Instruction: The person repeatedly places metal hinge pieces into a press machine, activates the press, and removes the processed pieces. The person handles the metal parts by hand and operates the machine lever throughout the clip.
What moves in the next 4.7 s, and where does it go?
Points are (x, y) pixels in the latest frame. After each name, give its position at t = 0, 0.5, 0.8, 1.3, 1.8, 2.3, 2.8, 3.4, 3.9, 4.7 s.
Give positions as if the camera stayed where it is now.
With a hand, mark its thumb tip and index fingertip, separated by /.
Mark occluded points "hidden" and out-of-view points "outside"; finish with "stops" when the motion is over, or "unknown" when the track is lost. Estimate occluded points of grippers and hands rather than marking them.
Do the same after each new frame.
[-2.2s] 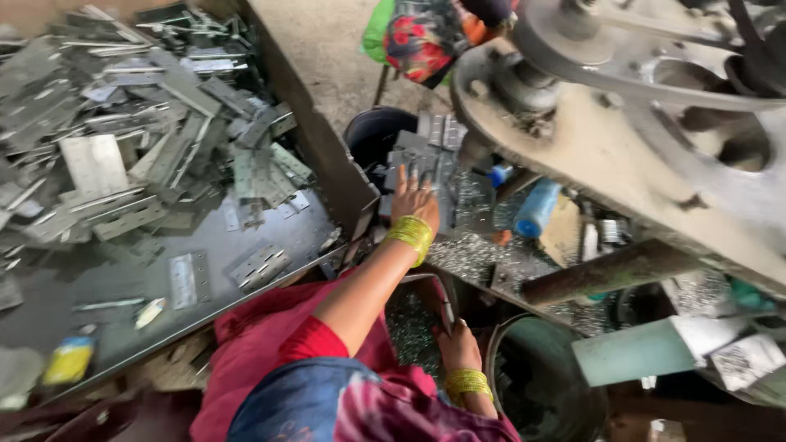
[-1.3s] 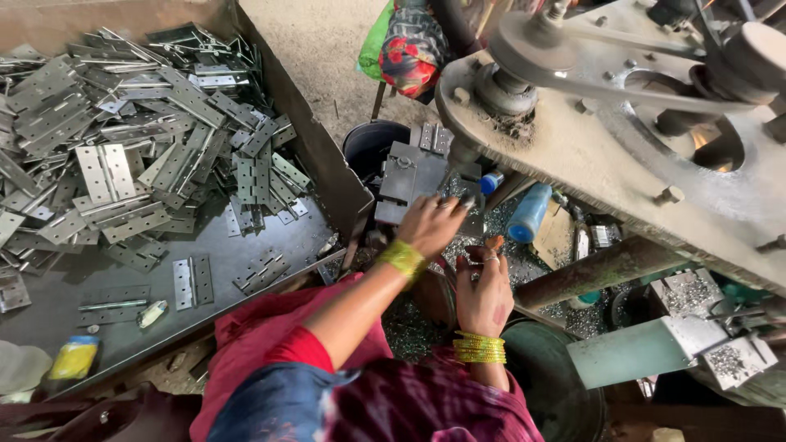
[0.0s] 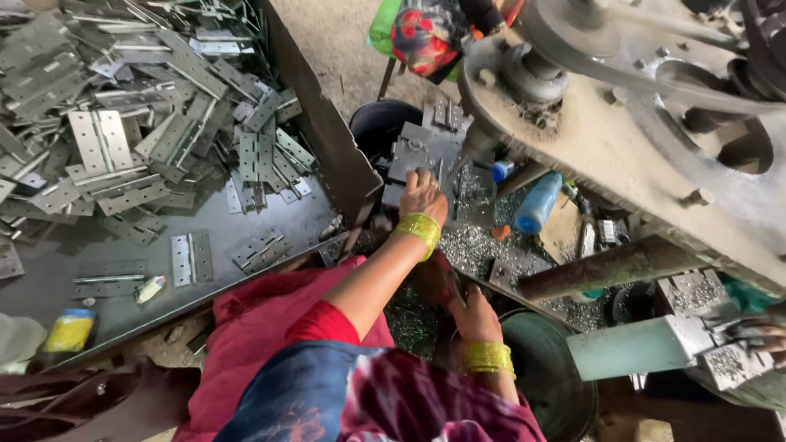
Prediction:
bent metal press lever: (453, 286) (441, 293) (438, 304) (446, 295) (434, 287) (440, 296) (448, 289) (457, 311) (446, 310) (451, 291)
steel hinge: (260, 252) (260, 252) (260, 252) (260, 252) (256, 265) (243, 267) (368, 181) (429, 222) (431, 203) (432, 191)
left hand: (433, 207)/(427, 201) (428, 195)/(427, 176) (417, 206)/(415, 193) (422, 218)/(426, 200) (225, 275)/(219, 267) (231, 279)/(223, 270) (370, 223)/(378, 215) (446, 258)/(441, 238) (437, 232)/(426, 222) (438, 218)/(429, 220)
right hand: (446, 298)/(460, 293) (445, 317)/(455, 318) (435, 326)/(450, 326) (444, 321)/(460, 321) (456, 305)/(469, 291) (455, 311)/(464, 298) (461, 306)/(468, 300) (460, 334)/(474, 313) (446, 337)/(446, 312) (444, 316)/(461, 314)

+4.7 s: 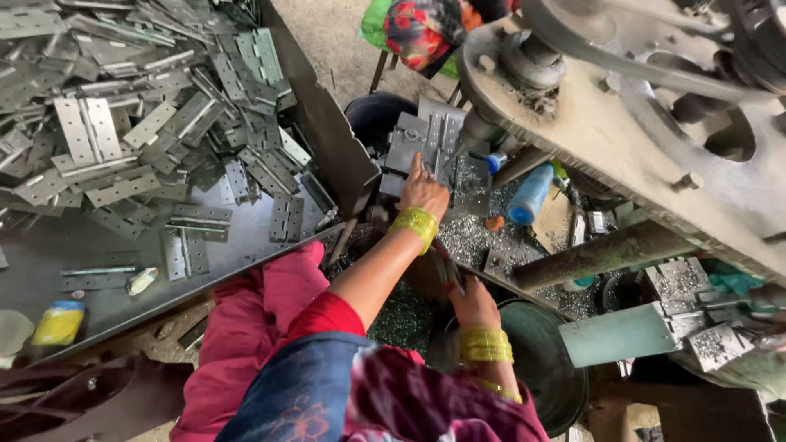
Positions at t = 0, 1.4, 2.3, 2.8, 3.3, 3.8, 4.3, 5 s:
bent metal press lever: (447, 265) (441, 241) (453, 260) (447, 275) (442, 283) (439, 280) (438, 277) (450, 266)
left hand: (438, 193)/(428, 196) (429, 207)/(432, 200) (442, 192)/(432, 175) (430, 203)/(423, 204) (435, 190)/(433, 180) (430, 186)/(432, 179) (430, 175)/(431, 164) (393, 201)/(396, 190)
right hand: (441, 288)/(455, 287) (458, 250)/(471, 238) (452, 268)/(468, 258) (440, 297)/(452, 297) (440, 296)/(453, 293) (432, 298)/(445, 296) (430, 303)/(442, 300) (465, 269)/(476, 255)

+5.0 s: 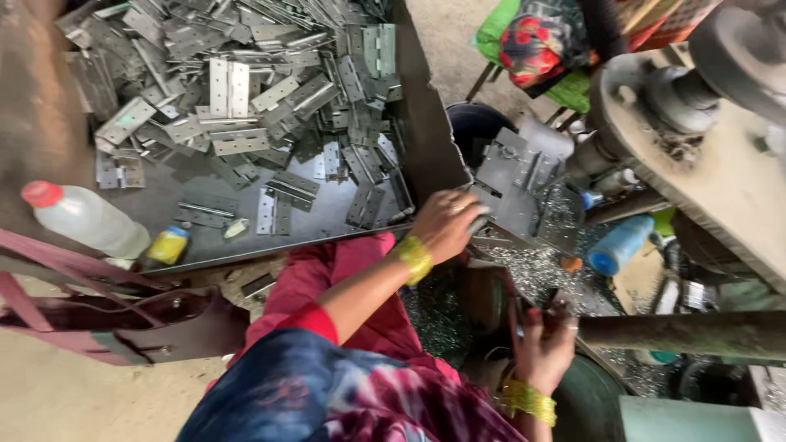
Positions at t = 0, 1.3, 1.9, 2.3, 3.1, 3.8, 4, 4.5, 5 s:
bent metal press lever: (512, 301) (520, 267) (520, 275) (491, 308) (492, 303) (513, 288) (517, 270) (519, 276) (495, 303)
steel hinge: (365, 205) (434, 221) (508, 205) (514, 198) (520, 175) hidden hidden hidden hidden
steel hinge: hidden hidden hidden hidden hidden hidden (542, 235) (506, 216) (512, 195)
left hand: (471, 220)/(476, 210) (424, 217)/(419, 208) (504, 227)/(496, 228) (506, 221)/(503, 214) (517, 197)/(522, 182) (508, 222)/(515, 204) (530, 228)/(543, 222) (495, 232)/(503, 217) (508, 220)/(505, 208)
right hand: (528, 309)/(544, 298) (531, 279)/(541, 272) (524, 283)/(539, 278) (482, 330)/(491, 330) (478, 327)/(493, 326) (520, 303)/(538, 295) (538, 284)/(549, 275) (532, 285)/(540, 279) (485, 326)/(500, 328)

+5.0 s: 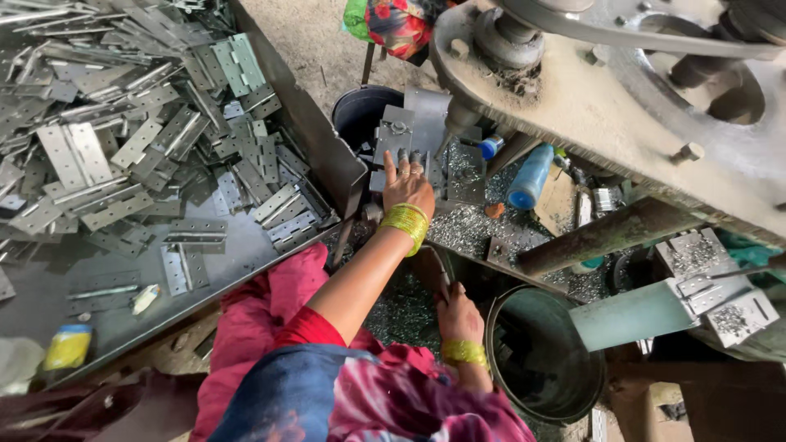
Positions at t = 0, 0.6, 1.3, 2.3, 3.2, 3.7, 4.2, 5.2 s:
bent metal press lever: (441, 273) (445, 269) (442, 273) (443, 234) (437, 234) (441, 239) (440, 271) (450, 265)
steel hinge: (278, 205) (278, 205) (278, 205) (280, 196) (351, 197) (420, 182) (419, 172) (421, 152)
steel hinge: (415, 168) (414, 165) (412, 153) (415, 120) stops
left hand: (421, 192)/(415, 181) (423, 189)/(418, 188) (426, 182)/(423, 167) (293, 204)/(274, 188) (356, 202)/(344, 195) (416, 213)/(411, 210) (424, 197)/(418, 193) (421, 181)/(419, 174)
right hand: (438, 297)/(453, 293) (441, 291)/(455, 288) (435, 296)/(451, 295) (465, 227)/(477, 224) (453, 242)/(462, 243) (455, 240)/(465, 240) (439, 301)/(452, 291) (443, 286)/(458, 282)

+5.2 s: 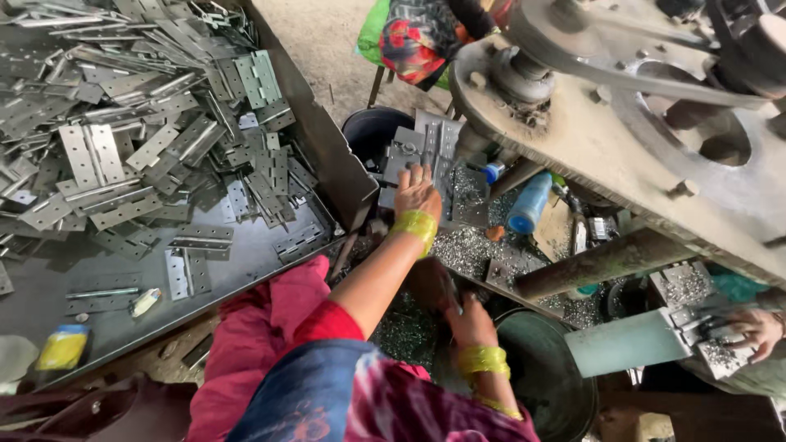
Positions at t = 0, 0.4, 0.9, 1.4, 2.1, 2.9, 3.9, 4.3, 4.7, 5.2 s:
bent metal press lever: (450, 286) (448, 289) (449, 280) (451, 275) (448, 265) (448, 285) (452, 282) (450, 277) (445, 283) (447, 251)
steel hinge: (429, 174) (425, 167) (422, 159) hidden hidden hidden hidden hidden hidden hidden
left hand: (426, 202)/(424, 196) (424, 193)/(422, 186) (428, 185)/(425, 177) (436, 223)/(430, 199) (421, 224)/(418, 213) (425, 213)/(425, 202) (432, 187)/(429, 174) (432, 192)/(425, 178) (417, 205)/(428, 183) (304, 242)/(293, 216)
right hand: (442, 307)/(457, 304) (439, 306)/(455, 307) (445, 302)/(461, 300) (464, 276)/(479, 269) (466, 263)/(471, 260) (447, 304)/(459, 300) (446, 305)/(461, 306) (449, 300)/(464, 298) (446, 315)/(456, 319) (470, 237)/(477, 236)

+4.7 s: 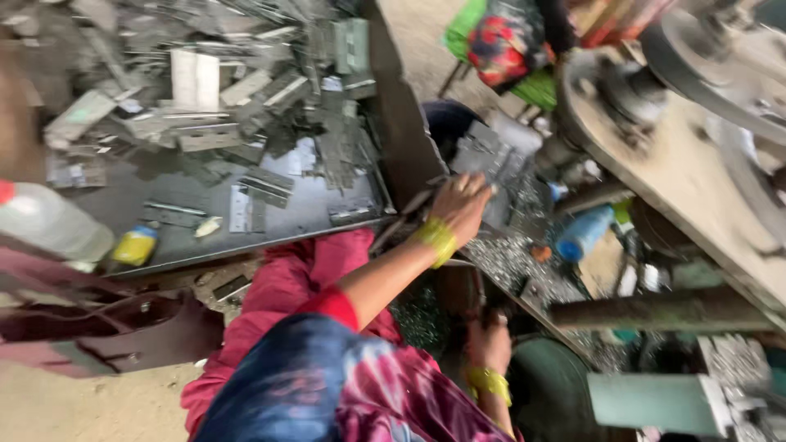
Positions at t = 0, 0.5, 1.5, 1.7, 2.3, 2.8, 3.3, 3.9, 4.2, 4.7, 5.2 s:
bent metal press lever: (479, 287) (499, 254) (490, 270) (487, 276) (473, 297) (472, 297) (470, 297) (500, 269) (496, 266) (467, 297) (470, 295)
steel hinge: (351, 211) (358, 201) (483, 199) (491, 190) (489, 180) (492, 170) (490, 159) hidden hidden hidden hidden
steel hinge: hidden hidden hidden hidden hidden hidden hidden (521, 192) (485, 203) (487, 185) (485, 178)
left hand: (475, 204)/(492, 184) (353, 213)/(350, 186) (477, 229)/(471, 224) (486, 221)/(480, 223) (490, 205)/(487, 193) (489, 194)/(496, 182) (491, 187)/(493, 175) (518, 211)/(520, 206) (482, 222)/(474, 214) (476, 212)/(475, 202) (490, 198)/(492, 178)
right hand: (472, 318)/(480, 325) (528, 246)/(535, 247) (478, 289)/(499, 276) (477, 294)/(499, 279) (463, 319)/(476, 322) (460, 319)/(478, 317) (458, 320)/(469, 323) (510, 271)/(521, 265) (506, 272)/(516, 269) (455, 324)/(469, 320) (459, 317)/(475, 319)

